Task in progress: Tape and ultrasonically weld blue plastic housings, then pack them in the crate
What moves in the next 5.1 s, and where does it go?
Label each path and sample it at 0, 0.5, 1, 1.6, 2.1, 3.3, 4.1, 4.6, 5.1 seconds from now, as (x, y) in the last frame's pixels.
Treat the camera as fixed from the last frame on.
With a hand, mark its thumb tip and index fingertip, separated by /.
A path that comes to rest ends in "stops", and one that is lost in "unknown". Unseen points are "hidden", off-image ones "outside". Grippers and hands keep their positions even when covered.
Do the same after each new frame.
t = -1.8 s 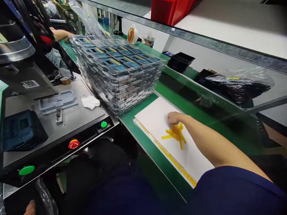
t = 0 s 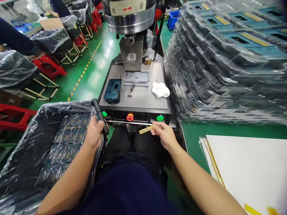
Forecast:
blue plastic housing: (100, 115) (129, 140) (134, 140) (133, 139) (134, 138) (135, 138) (138, 100) (141, 77) (138, 77)
yellow tape strip: (146, 130) (141, 129) (132, 131) (135, 130) (132, 134) (130, 138) (132, 104) (136, 78) (134, 78)
left hand: (103, 119)/(103, 115) (131, 138)/(129, 136) (134, 140)/(133, 136) (132, 139)/(132, 135) (134, 144)/(134, 135) (135, 149)/(136, 134) (104, 127)/(100, 119) (98, 129)/(94, 128) (97, 129)/(95, 128)
right hand: (152, 125)/(153, 123) (150, 128)/(150, 125) (143, 139)/(138, 138) (145, 134)/(141, 136) (142, 140)/(136, 137) (136, 148)/(130, 141) (142, 111)/(139, 94) (143, 82)/(144, 73) (138, 79)/(138, 75)

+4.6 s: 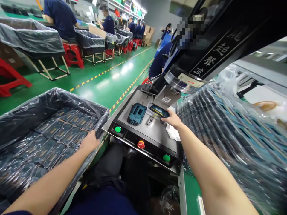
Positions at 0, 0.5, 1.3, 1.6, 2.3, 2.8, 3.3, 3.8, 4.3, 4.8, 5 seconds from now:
right hand: (162, 118)/(163, 111) (157, 112)/(158, 109) (156, 122)/(156, 119) (164, 153)/(162, 157) (166, 155)/(163, 159) (168, 155)/(164, 159) (170, 150)/(166, 152) (162, 117)/(164, 115) (157, 112)/(157, 113) stops

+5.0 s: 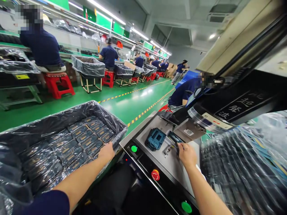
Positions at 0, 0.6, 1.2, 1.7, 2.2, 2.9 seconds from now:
blue plastic housing: (176, 140) (161, 177) (140, 202) (138, 205) (141, 205) (136, 191)
yellow tape strip: (171, 145) (161, 166) (145, 199) (144, 198) (149, 199) (145, 187)
left hand: (112, 150)/(111, 147) (115, 150)/(113, 142) (140, 192)/(140, 186) (141, 191)/(139, 185) (146, 193)/(144, 179) (145, 177)/(139, 171)
right hand: (178, 143)/(178, 145) (170, 191)/(168, 191) (149, 202)/(148, 203) (149, 201)/(148, 203) (155, 202)/(148, 198) outside/(154, 193)

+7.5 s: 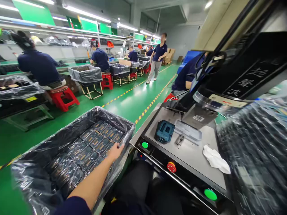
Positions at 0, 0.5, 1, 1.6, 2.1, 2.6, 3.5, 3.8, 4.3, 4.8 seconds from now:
blue plastic housing: (119, 145) (100, 167) hidden hidden hidden hidden hidden hidden hidden hidden
blue plastic housing: (165, 130) (165, 130) (165, 130) (167, 127) (161, 153) (154, 190) (164, 192) (165, 196) (171, 203) (172, 199)
yellow tape strip: hidden hidden outside (169, 207) (186, 195) (179, 193) (179, 193) (179, 194) (178, 196) (170, 188)
left hand: (122, 145)/(120, 146) (99, 162)/(95, 161) (113, 147)/(112, 146) (176, 140)/(164, 124) unknown

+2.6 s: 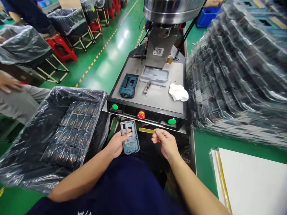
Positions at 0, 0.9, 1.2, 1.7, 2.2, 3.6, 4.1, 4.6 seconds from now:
blue plastic housing: (130, 137) (138, 134) (140, 136) (144, 139) (144, 136) (156, 75) (157, 74) (159, 74)
yellow tape strip: (147, 130) (145, 131) (146, 132) (143, 133) (139, 130) (154, 77) stops
left hand: (132, 134)/(131, 130) (132, 124)/(139, 127) (135, 126)/(141, 129) (141, 132)/(146, 133) (142, 133)/(146, 132) (103, 124)/(99, 122) (103, 124)/(100, 122) unknown
right hand: (156, 130)/(154, 130) (153, 138)/(150, 134) (153, 137)/(152, 133) (150, 146)/(146, 144) (144, 147)/(139, 144) (159, 82)/(162, 73) unknown

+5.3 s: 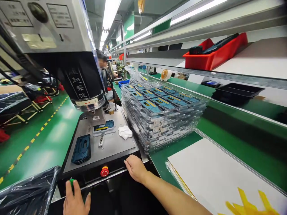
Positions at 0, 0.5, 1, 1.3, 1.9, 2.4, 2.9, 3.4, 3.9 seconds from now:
blue plastic housing: (104, 126) (104, 126) (104, 126) (104, 126) (101, 126) (97, 129) (96, 203) (108, 210) (109, 208)
yellow tape strip: (102, 128) hidden hidden hidden (100, 128) (96, 132) (97, 200) hidden hidden
right hand: (125, 160)/(128, 166) (126, 160)/(129, 166) (124, 155)/(125, 161) (111, 138)/(111, 136) (104, 129)/(106, 128) (101, 135)/(103, 136) (102, 195)/(112, 198) (108, 203)/(111, 203) (110, 197)/(107, 192)

